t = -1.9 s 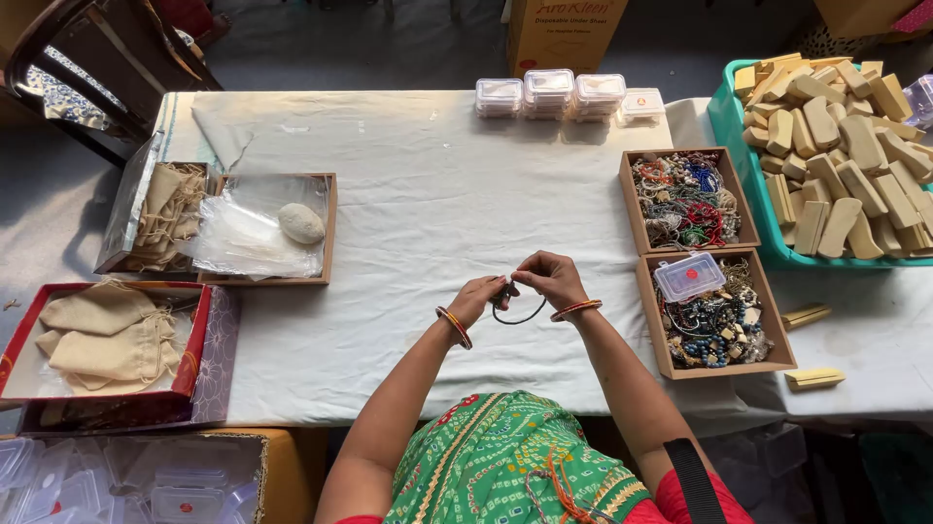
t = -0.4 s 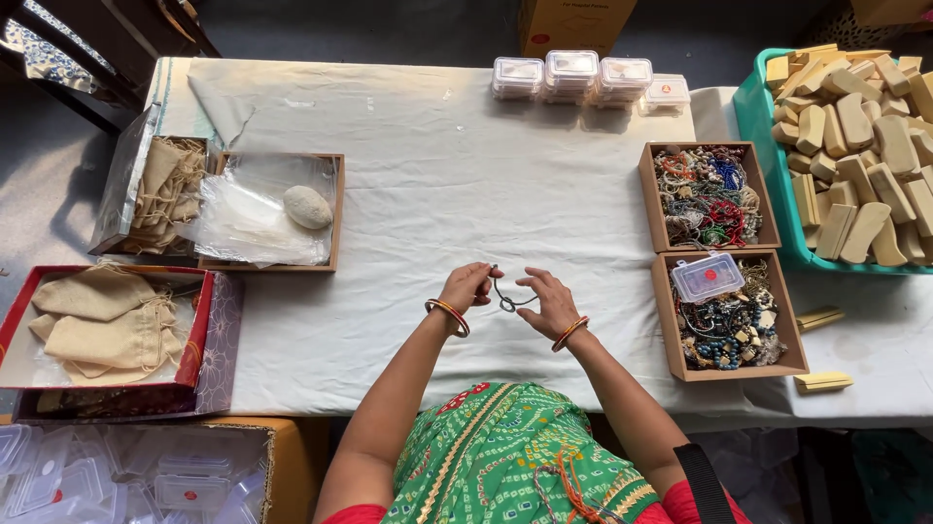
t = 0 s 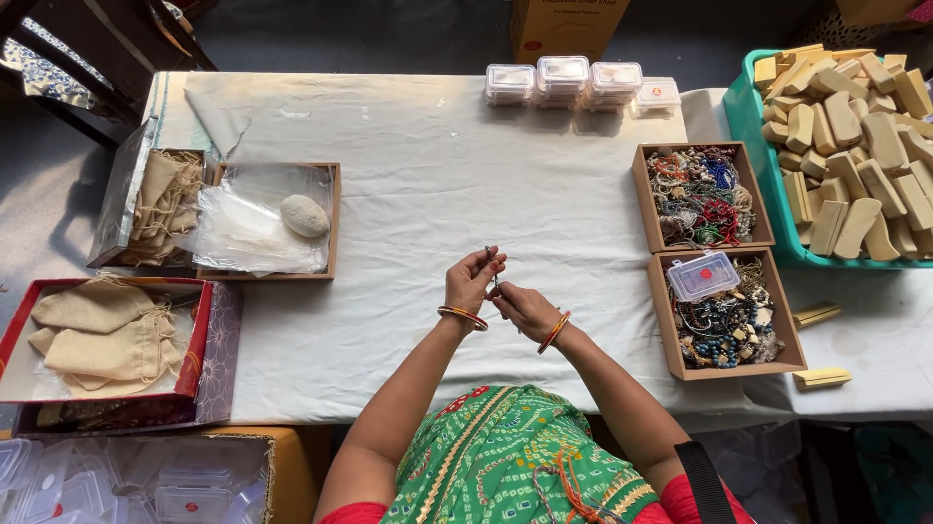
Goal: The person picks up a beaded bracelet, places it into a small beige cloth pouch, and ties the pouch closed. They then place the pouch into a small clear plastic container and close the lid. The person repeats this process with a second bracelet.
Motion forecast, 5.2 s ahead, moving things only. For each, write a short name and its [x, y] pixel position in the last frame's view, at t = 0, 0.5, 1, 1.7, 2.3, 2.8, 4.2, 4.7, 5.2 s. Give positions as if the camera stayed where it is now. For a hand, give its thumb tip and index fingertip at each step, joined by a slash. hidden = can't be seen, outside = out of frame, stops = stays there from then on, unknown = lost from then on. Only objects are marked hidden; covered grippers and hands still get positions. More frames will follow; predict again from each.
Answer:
dark cord bracelet: [494, 279] [514, 287] [484, 270] [499, 277] [499, 272] [502, 273] [492, 273] [507, 296] [457, 306]
left hand: [496, 260]/[498, 251] [512, 272]/[515, 287] [488, 260]/[484, 259] [492, 251]/[503, 253] [492, 263]/[495, 263] [484, 265]/[488, 269] [501, 261]/[497, 269] [509, 278]/[508, 290] [457, 300]/[462, 299]
right hand: [495, 300]/[496, 302] [518, 268]/[524, 266] [488, 303]/[491, 311] [510, 278]/[502, 276] [515, 278]/[506, 272] [524, 271]/[518, 265] [509, 298]/[502, 293] [507, 283]/[503, 269] [457, 329]/[448, 280]

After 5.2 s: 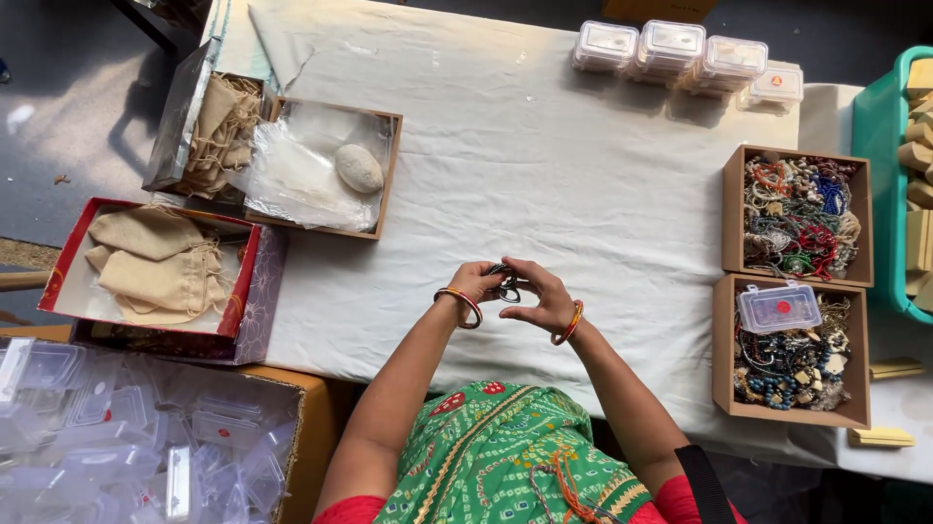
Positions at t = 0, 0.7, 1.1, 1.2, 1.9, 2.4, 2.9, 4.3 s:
dark cord bracelet: [504, 284] [464, 267] [465, 271] [473, 278] [488, 289] [506, 291] [534, 313] [504, 279]
small clear plastic bag: hidden hidden hidden hidden hidden [464, 253] [505, 292] [457, 290]
left hand: [503, 274]/[508, 274] [462, 261]/[466, 263] [422, 208]/[410, 197] [344, 145]/[337, 134] [277, 120]/[273, 122] [451, 196]/[459, 194] [512, 307]/[506, 273] [500, 281]/[498, 278]
right hand: [503, 312]/[503, 259] [467, 260]/[470, 256] [473, 268]/[473, 260] [481, 273]/[480, 265] [495, 285]/[495, 277] [515, 289]/[514, 281] [538, 308]/[540, 305] [509, 275]/[512, 271]

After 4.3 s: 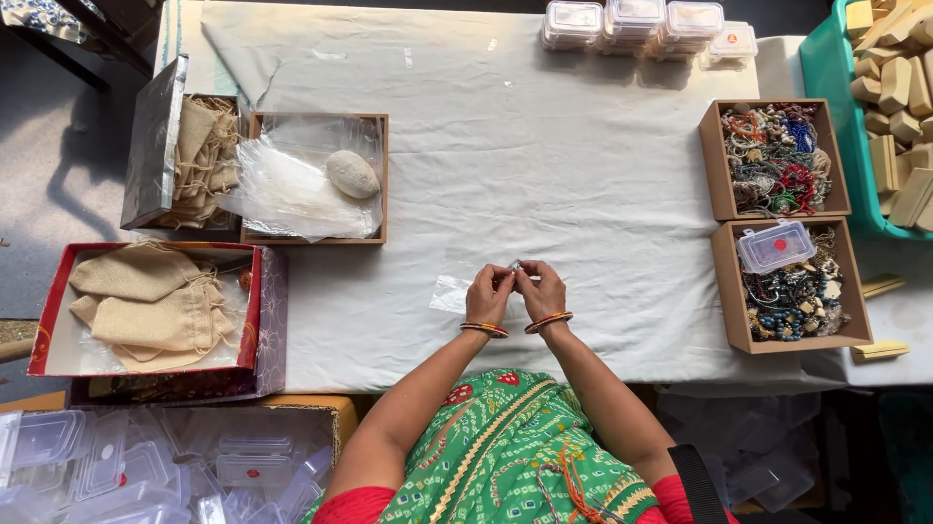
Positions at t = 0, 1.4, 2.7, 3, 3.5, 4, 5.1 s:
dark cord bracelet: [515, 274] [481, 279] [492, 279] [512, 276] [523, 287] [554, 294] [576, 268]
small clear plastic bag: [469, 293] [480, 265] [518, 265] [528, 255] [533, 267] [560, 273] [576, 268]
left hand: [511, 276]/[507, 274] [453, 265]/[448, 246] [475, 271]/[492, 272] [519, 288]/[507, 248] [519, 269]/[521, 261] [551, 272]/[551, 266] [576, 261]/[575, 251]
right hand: [519, 269]/[520, 264] [507, 263]/[513, 260] [595, 245]/[557, 236] [539, 262]/[539, 248] [541, 273]/[539, 257] [568, 271]/[562, 261] [586, 264]/[587, 259]

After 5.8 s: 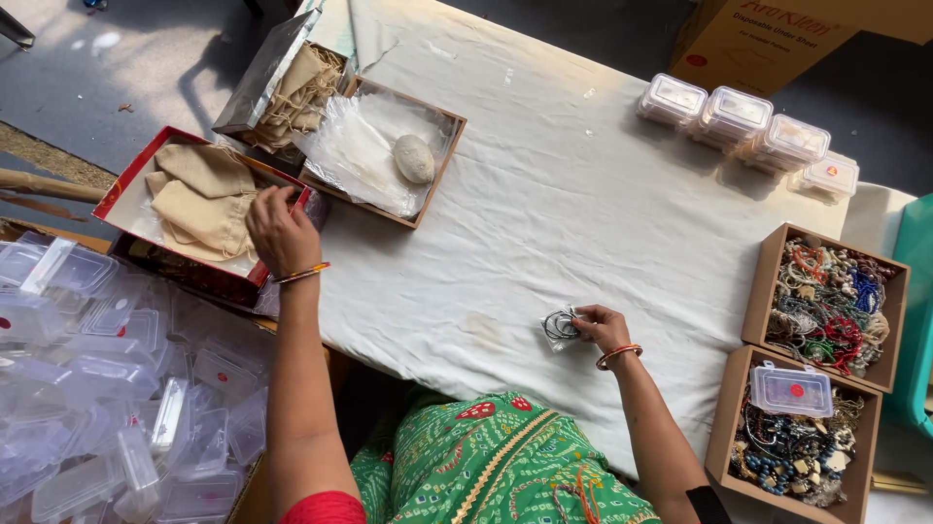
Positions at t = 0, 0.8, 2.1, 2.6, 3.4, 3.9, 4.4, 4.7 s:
beige cloth pouch: [204, 169] [251, 174] [550, 274] [539, 277] [539, 285] [568, 295] stops
left hand: [298, 205]/[286, 190] [258, 173]/[255, 170] [548, 317]/[568, 303] [542, 318]/[537, 317] [543, 321]/[547, 309] [549, 329]/[554, 316] [551, 338]/[555, 326] [548, 339]/[552, 327]
right hand: [574, 319]/[575, 311] [579, 321]/[584, 313] [574, 323]/[585, 327] [567, 318]/[577, 324] [563, 320]/[574, 310] [577, 323]/[590, 315] [589, 327]/[590, 314] [560, 324]/[573, 311]

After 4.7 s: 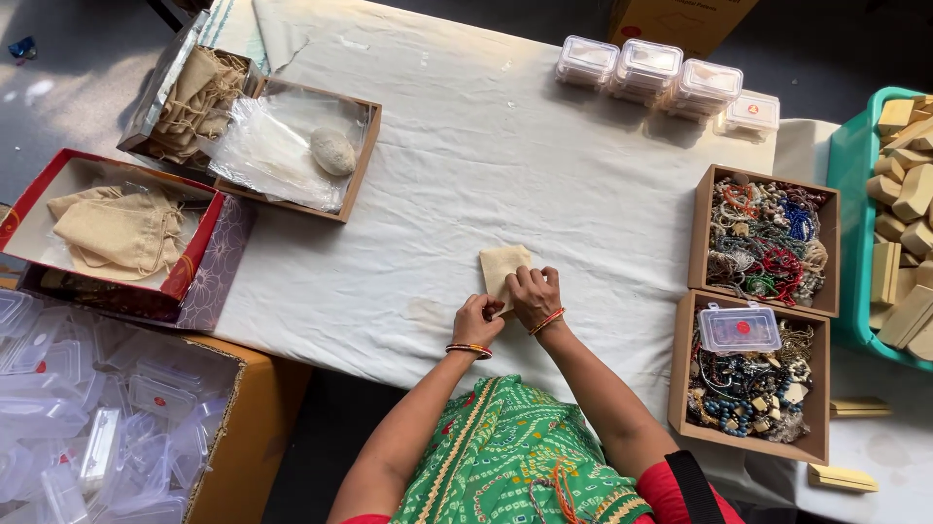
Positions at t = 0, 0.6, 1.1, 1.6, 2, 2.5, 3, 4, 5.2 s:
beige cloth pouch: [506, 275] [507, 275] [510, 294] [509, 284] [508, 294] [512, 294] [508, 295] [510, 276] [504, 265]
left hand: [496, 318]/[500, 306] [493, 308]/[497, 287] [487, 319]/[496, 311] [498, 285]/[487, 281] [486, 321]/[492, 325] [511, 313]/[510, 309] [493, 328]/[497, 320] [506, 280]/[506, 273] [498, 259]/[494, 239]
right hand: [504, 301]/[515, 286] [539, 320]/[521, 289] [534, 324]/[528, 313] [527, 288]/[529, 282] [525, 306]/[522, 309] [532, 346]/[518, 325] [532, 342]/[515, 325] [524, 284]/[521, 278] [510, 260]/[507, 242]

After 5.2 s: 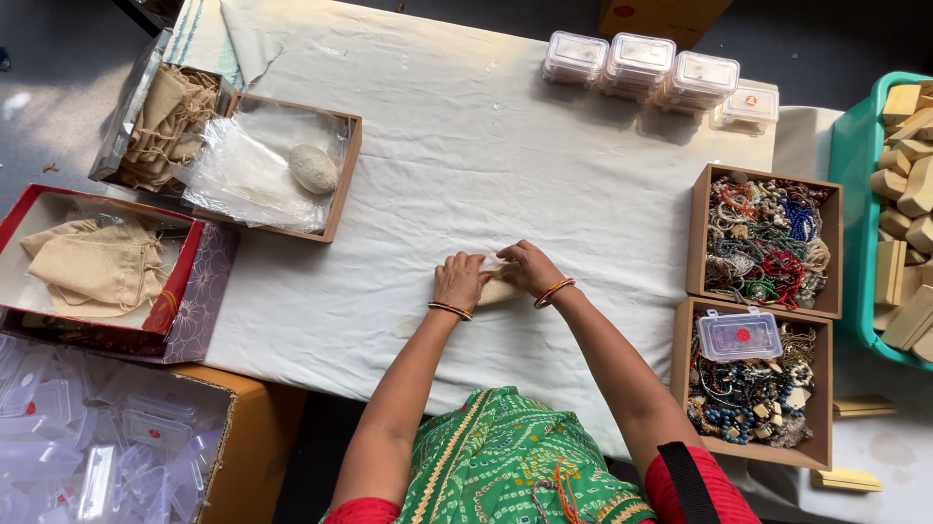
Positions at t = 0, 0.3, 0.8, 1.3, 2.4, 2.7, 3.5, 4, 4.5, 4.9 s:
beige cloth pouch: [496, 279] [501, 287] [490, 310] [507, 305] [474, 342] [499, 317] [523, 312] stops
small clear plastic container: hidden hidden hidden hidden [463, 272] [457, 261] [529, 298] stops
left hand: [489, 275]/[484, 253] [493, 281]/[487, 273] [366, 291]/[352, 274] [238, 442]/[219, 410] [445, 314]/[436, 298] [470, 297]/[462, 286] [505, 331]/[499, 304] [519, 339]/[509, 318] [515, 326]/[510, 320] [514, 347]/[509, 327]
right hand: [501, 274]/[498, 256] [510, 280]/[507, 271] [496, 291]/[496, 290] [514, 289]/[517, 297] [476, 326]/[480, 320] [504, 303]/[506, 303] [526, 325]/[526, 324] [524, 340]/[524, 327] [539, 324]/[543, 319] [538, 348]/[538, 325]

